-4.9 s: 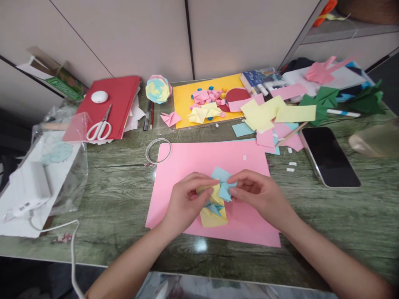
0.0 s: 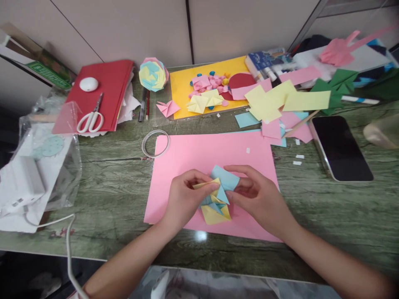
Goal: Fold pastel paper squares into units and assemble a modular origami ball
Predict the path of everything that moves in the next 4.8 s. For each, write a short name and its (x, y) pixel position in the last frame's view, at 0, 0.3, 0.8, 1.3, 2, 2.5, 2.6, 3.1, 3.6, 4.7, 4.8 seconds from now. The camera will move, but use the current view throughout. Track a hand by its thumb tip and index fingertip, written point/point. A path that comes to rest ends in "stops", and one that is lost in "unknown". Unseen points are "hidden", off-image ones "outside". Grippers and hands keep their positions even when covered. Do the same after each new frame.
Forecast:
left hand: (219, 186)/(211, 186) (219, 185)/(211, 186) (220, 186)/(213, 186) (222, 188)/(212, 188) (224, 194)/(218, 188) (224, 194)/(218, 189) (224, 194)/(218, 190) (225, 197)/(224, 189) (224, 194)/(223, 189) (223, 194)/(216, 189) (224, 194)/(217, 188)

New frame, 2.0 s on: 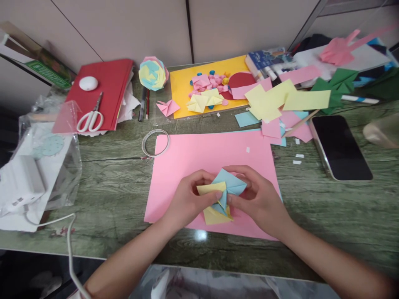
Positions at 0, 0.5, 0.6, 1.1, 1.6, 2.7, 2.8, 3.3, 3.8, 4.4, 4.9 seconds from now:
blue and yellow origami assembly: (219, 197) (220, 198) (220, 198) (219, 197) (218, 198) (218, 193) (218, 194) (218, 196) (218, 196) (220, 203) (233, 176)
left hand: (224, 193)/(218, 187) (224, 193)/(218, 188) (224, 193)/(218, 189) (225, 196)/(224, 188) (224, 193)/(223, 188) (223, 194)/(216, 188) (224, 193)/(217, 187) (223, 191)/(213, 188) (225, 193)/(213, 191) (224, 194)/(220, 192) (226, 197)/(222, 177)
right hand: (227, 196)/(224, 173) (226, 194)/(223, 166) (226, 194)/(224, 166) (227, 196)/(224, 162) (225, 196)/(222, 167) (225, 193)/(224, 164) (226, 192)/(225, 164) (226, 191)/(225, 163) (225, 192)/(223, 164) (227, 190)/(224, 169) (246, 169)/(255, 154)

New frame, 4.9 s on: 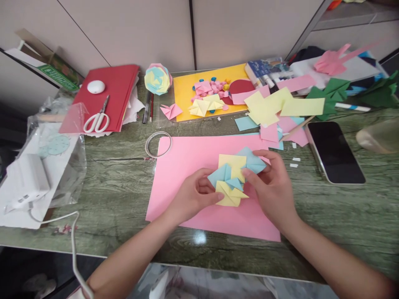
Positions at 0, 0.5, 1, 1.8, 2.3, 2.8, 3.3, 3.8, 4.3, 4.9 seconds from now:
blue and yellow origami assembly: (233, 177) (229, 182) (225, 190) (224, 205) (221, 206) (220, 203) (219, 198) (220, 192) stops
thin white tape roll: (158, 145) (158, 145) (158, 145) (158, 145) (158, 145) (158, 145) (158, 145) (167, 143) (209, 170) (210, 175)
left hand: (226, 196)/(222, 178) (221, 188)/(224, 190) (215, 180)/(216, 193) (224, 193)/(208, 201) (220, 188)/(209, 197) (217, 184)/(210, 193) (201, 171)/(202, 173) (172, 160)/(177, 160) (218, 194)/(222, 180) (220, 200)/(227, 184)
right hand: (245, 170)/(254, 156) (239, 175)/(247, 158) (233, 183)/(235, 164) (229, 196)/(224, 167) (223, 199)/(219, 168) (220, 200)/(218, 169) (222, 188)/(219, 165) (243, 175)/(240, 157) (229, 196)/(221, 174) (233, 196)/(230, 190)

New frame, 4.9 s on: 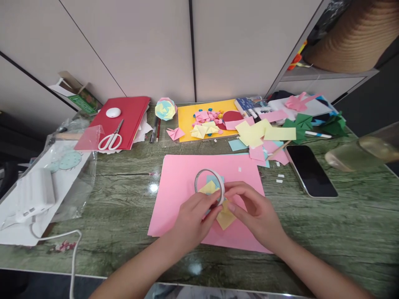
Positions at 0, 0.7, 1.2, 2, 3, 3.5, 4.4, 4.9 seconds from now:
thin white tape roll: (209, 188) (204, 185) (204, 184) (201, 187) (169, 158) stops
left hand: (218, 209)/(224, 194) (214, 202)/(218, 188) (212, 202)/(217, 188) (212, 201)/(216, 190) (172, 172)/(179, 159) (211, 194)/(214, 181) (218, 199)/(206, 172) (221, 204)/(217, 197)
right hand: (229, 204)/(226, 198) (228, 207)/(223, 206) (228, 206)/(220, 192) (229, 199)/(215, 197) (243, 176)/(238, 168) (223, 200)/(219, 176) (228, 200)/(237, 171) (224, 199)/(232, 167)

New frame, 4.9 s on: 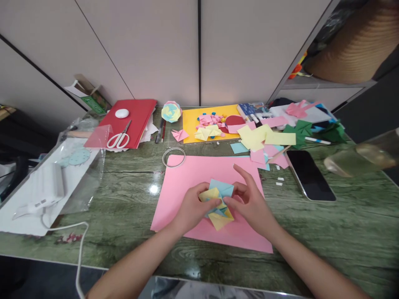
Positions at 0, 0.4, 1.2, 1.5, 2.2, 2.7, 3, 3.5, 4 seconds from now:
blue and yellow origami assembly: (218, 203) (218, 207) (219, 208) (219, 202) (220, 204) (217, 204) (216, 206) (219, 212) (218, 211)
small white piece of tape: hidden hidden hidden (225, 197) (225, 197) (223, 201) (222, 204) (220, 209) hidden
left hand: (222, 201)/(219, 195) (224, 203)/(220, 197) (219, 199)/(223, 199) (215, 197)/(219, 199) (216, 200)/(219, 202) (217, 199)/(211, 199) (214, 200)/(207, 199) (220, 208)/(211, 203) (217, 199)/(208, 196)
right hand: (226, 197)/(234, 167) (226, 197)/(234, 167) (229, 197)/(238, 171) (231, 198)/(228, 199) (230, 198)/(222, 197) (232, 203)/(219, 198) (230, 205)/(218, 199) (239, 190)/(229, 180) (221, 203)/(226, 209)

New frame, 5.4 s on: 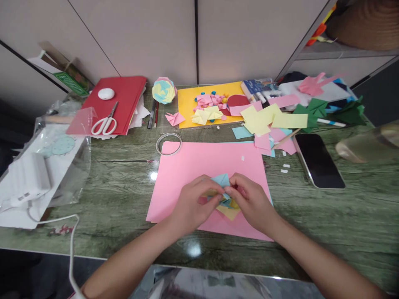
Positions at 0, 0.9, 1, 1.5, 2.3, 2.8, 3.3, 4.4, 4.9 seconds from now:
small white piece of tape: (226, 196) (224, 188) (225, 189) hidden hidden (230, 188) hidden hidden hidden
left hand: (219, 197)/(224, 196) (217, 191)/(219, 191) (218, 193)/(220, 193) (217, 199)/(223, 201) (217, 200)/(223, 204) (217, 199)/(223, 202) (215, 193)/(214, 190) (214, 191)/(212, 186) (213, 191)/(212, 186)
right hand: (226, 187)/(234, 196) (233, 187)/(234, 187) (235, 190)/(234, 192) (230, 194)/(228, 195) (233, 193)/(228, 196) (235, 188)/(233, 191) (280, 148)/(280, 132) (268, 177)/(272, 158) unknown

